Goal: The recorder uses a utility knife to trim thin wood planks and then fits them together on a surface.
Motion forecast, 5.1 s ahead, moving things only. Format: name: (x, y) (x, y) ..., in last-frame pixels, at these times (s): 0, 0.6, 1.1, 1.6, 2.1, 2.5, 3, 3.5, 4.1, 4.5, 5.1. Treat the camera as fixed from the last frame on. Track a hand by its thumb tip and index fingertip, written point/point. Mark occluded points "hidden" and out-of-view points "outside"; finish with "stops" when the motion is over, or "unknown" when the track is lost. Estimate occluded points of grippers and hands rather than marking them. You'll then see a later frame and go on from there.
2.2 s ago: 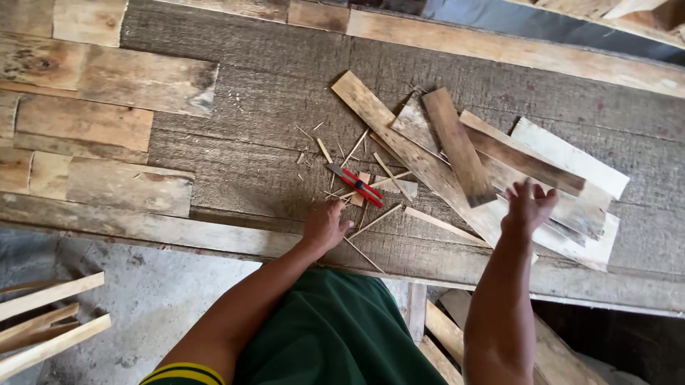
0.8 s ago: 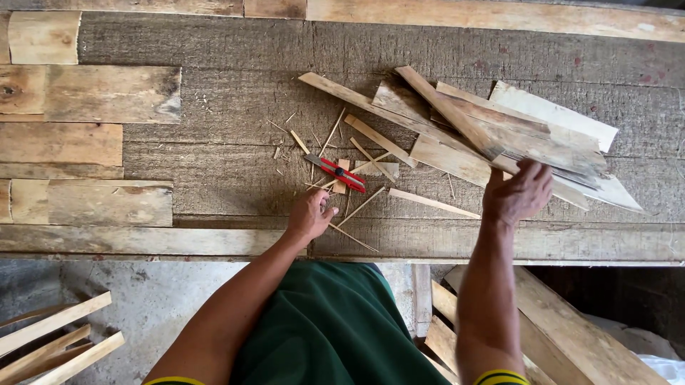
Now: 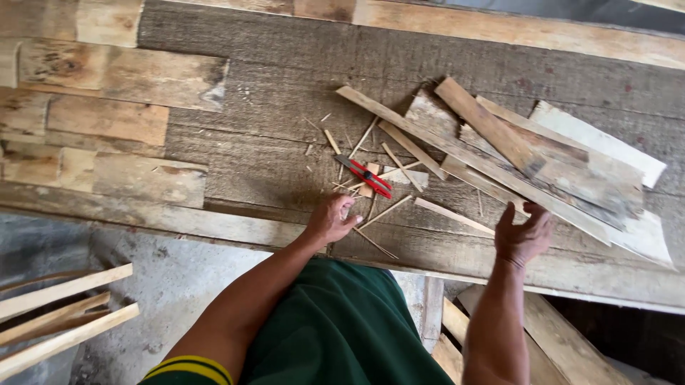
short tan wood plank with dark streak: (489, 187) (489, 187) (498, 182) (314, 151) (210, 152) (201, 152) (230, 160) (249, 167) (239, 163) (229, 156) (186, 111)
left hand: (360, 219)/(352, 204) (356, 218)/(350, 203) (340, 199)/(340, 197) (259, 128)/(302, 150) (174, 150)/(194, 147) (153, 147)/(166, 139) (186, 145)/(193, 136) (206, 149)/(211, 137) (202, 149)/(203, 143) (191, 145)/(193, 144) (139, 102)/(142, 97)
right hand: (510, 206)/(527, 207) (499, 201)/(504, 190) (518, 206)/(514, 187) (351, 168)/(336, 159) (254, 145)/(270, 115) (250, 137)/(258, 129) (280, 156)/(286, 147) (292, 166)/(297, 162) (289, 160)/(289, 157) (276, 149)/(278, 151) (240, 106)/(243, 100)

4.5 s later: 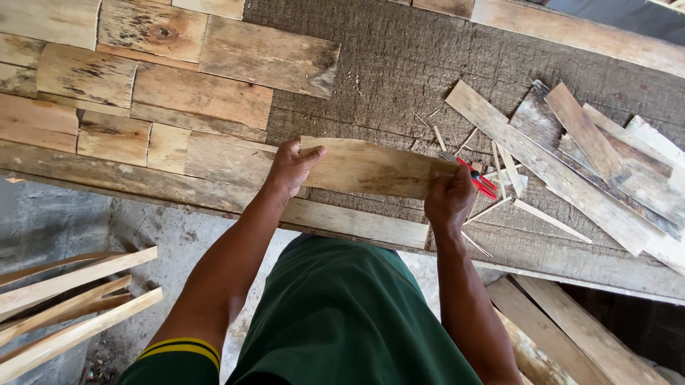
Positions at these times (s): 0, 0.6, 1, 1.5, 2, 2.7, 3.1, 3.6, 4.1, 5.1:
red utility knife: (474, 176) (474, 176) (474, 176) (474, 176) (474, 176) (474, 176) (464, 188) (467, 169) (411, 91) (407, 81)
short tan wood plank with dark streak: (377, 169) (328, 115) (316, 37) (301, 21) (319, 42) (378, 115) (384, 114) (386, 112) (387, 114) (386, 107)
left hand: (324, 151)/(321, 149) (273, 98)/(272, 93) (238, 36)/(241, 31) (239, 33)/(238, 29) (255, 12)/(254, 13) (356, 148)/(354, 130) (380, 162)/(395, 131) (366, 139)/(394, 128) (388, 141)/(386, 121) (371, 161)/(393, 122)
right hand: (436, 169)/(438, 170) (390, 118)/(390, 111) (375, 49)/(374, 46) (363, 31)/(361, 26) (366, 100)/(366, 98) (446, 186)/(441, 185) (480, 196)/(480, 192) (469, 190)/(476, 191) (417, 119)/(419, 76) (411, 107)/(413, 76)

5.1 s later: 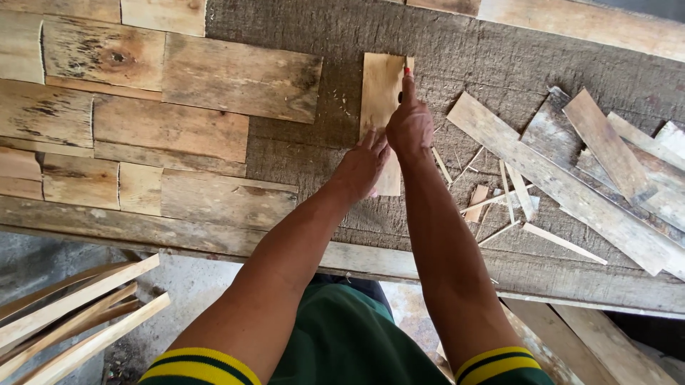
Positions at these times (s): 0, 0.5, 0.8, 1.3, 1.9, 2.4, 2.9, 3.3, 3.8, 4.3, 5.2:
red utility knife: (406, 83) (404, 89) (405, 93) (404, 107) (401, 124) (401, 136) (401, 147) (401, 156) (400, 169) (399, 180) (397, 207)
left hand: (368, 185)/(390, 140) (370, 194)/(386, 142) (370, 192)/(387, 142) (373, 195)/(388, 140) (367, 180)/(391, 138) (364, 179)/(390, 135) (352, 156)/(394, 132) (356, 150)/(391, 133) (361, 150)/(391, 135) (369, 180)/(390, 132) (376, 183)/(393, 137)
right hand: (411, 115)/(413, 77) (400, 130)/(408, 86) (406, 127)/(411, 87) (401, 132)/(410, 101) (396, 147)/(408, 121) (401, 165)/(409, 132) (405, 181)/(409, 146) (402, 187)/(410, 151) (397, 198)/(408, 164) (396, 208)/(407, 179) (395, 235)/(404, 203)

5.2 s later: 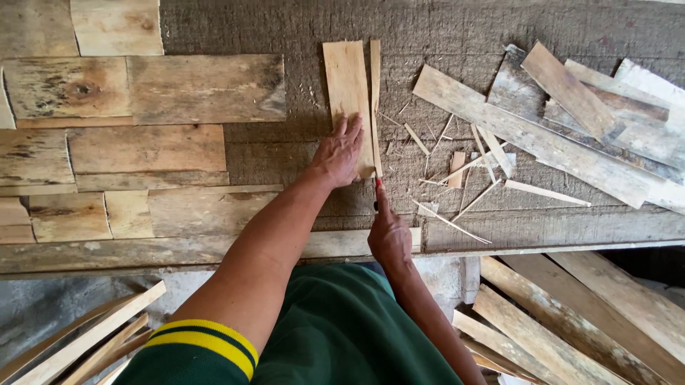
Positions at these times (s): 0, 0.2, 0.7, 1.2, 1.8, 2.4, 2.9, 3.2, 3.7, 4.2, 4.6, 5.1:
red utility knife: (379, 189) (379, 196) (395, 203) (417, 131) (492, 158) (472, 171) stops
short tan wood plank with dark streak: (349, 109) (348, 110) (344, 110) (347, 112) (353, 109) (372, 164) (383, 172) (380, 170) (379, 166) (381, 166) (374, 166) (374, 162)
long thin wood sliver: (375, 107) (375, 107) (375, 107) (393, 106) (512, 120) (505, 116) stops
left hand: (356, 170)/(364, 124) (356, 178)/(362, 123) (353, 171)/(356, 126) (316, 145)/(352, 126) (344, 132)/(326, 119) (388, 191)/(384, 186) (395, 148)/(389, 119) (391, 148)/(384, 117) (391, 145)/(384, 115) (392, 146)/(385, 115) (413, 144)/(401, 115) (411, 142)/(402, 113)
right hand: (381, 217)/(384, 184) (379, 221)/(386, 186) (392, 225)/(387, 197) (388, 153)/(393, 158) (471, 182)/(464, 181) (424, 186)/(414, 175) (422, 181)/(423, 175) (415, 182)/(416, 178) (415, 180)/(415, 179) (426, 177)/(423, 169) (421, 177)/(418, 174) (421, 172)/(415, 165)

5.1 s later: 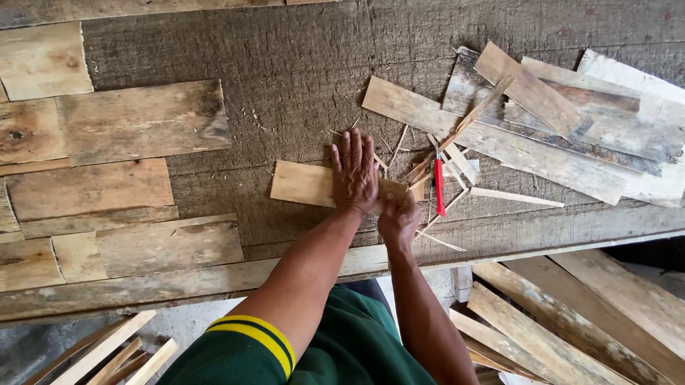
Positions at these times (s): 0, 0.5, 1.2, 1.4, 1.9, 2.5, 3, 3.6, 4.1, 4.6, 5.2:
short tan wood plank with dark streak: (340, 187) (341, 191) (358, 204) (352, 198) (350, 200) (348, 197) (351, 195) (356, 192) (351, 198) (329, 205) (315, 213)
left hand: (377, 162)/(365, 134) (375, 164)/(366, 136) (301, 170)/(295, 152) (298, 162)/(295, 154) (298, 162)/(298, 139) (300, 153)/(291, 134) (307, 154)/(293, 135) (281, 183)/(273, 178) (280, 200)/(284, 197) (254, 212)/(256, 207) (242, 228)/(245, 213)
right hand: (390, 194)/(383, 187) (394, 196)/(386, 186) (388, 214)/(380, 196) (371, 206)/(373, 194) (367, 206)/(369, 196) (371, 205)/(367, 202) (395, 195)/(407, 176) (429, 203)/(428, 192) (430, 187)/(415, 194) (427, 211)/(393, 197) (392, 201)/(379, 205)

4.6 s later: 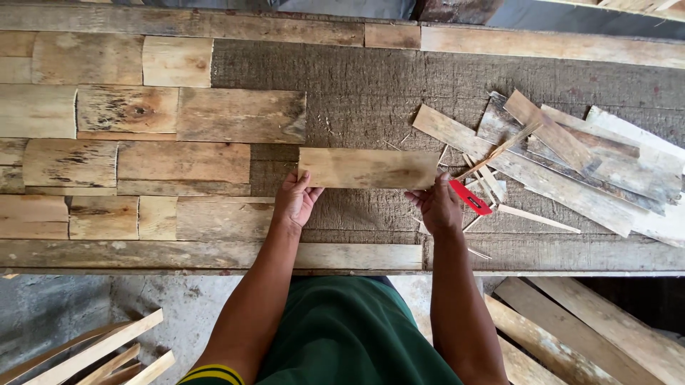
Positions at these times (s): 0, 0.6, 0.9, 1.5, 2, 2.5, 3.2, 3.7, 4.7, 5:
short tan wood plank with dark streak: (368, 169) (355, 176) (351, 177) (354, 181) (355, 173) (353, 173) (352, 176) (307, 111) (271, 61) (270, 61)
left hand: (305, 172)/(306, 169) (298, 176)/(300, 167) (290, 171)/(293, 162) (302, 174)/(296, 174) (309, 180)/(309, 171) (330, 201)/(321, 178) (288, 181)/(289, 176) (243, 124)/(241, 120) (214, 77)/(213, 69) (215, 75)/(208, 66)
right hand: (449, 173)/(420, 167) (418, 175)/(405, 182) (431, 174)/(401, 171) (410, 176)/(411, 173) (408, 181)/(407, 175) (399, 186)/(395, 171) (412, 183)/(410, 178) (369, 120)/(375, 110) (330, 77)/(333, 70) (328, 79)/(333, 70)

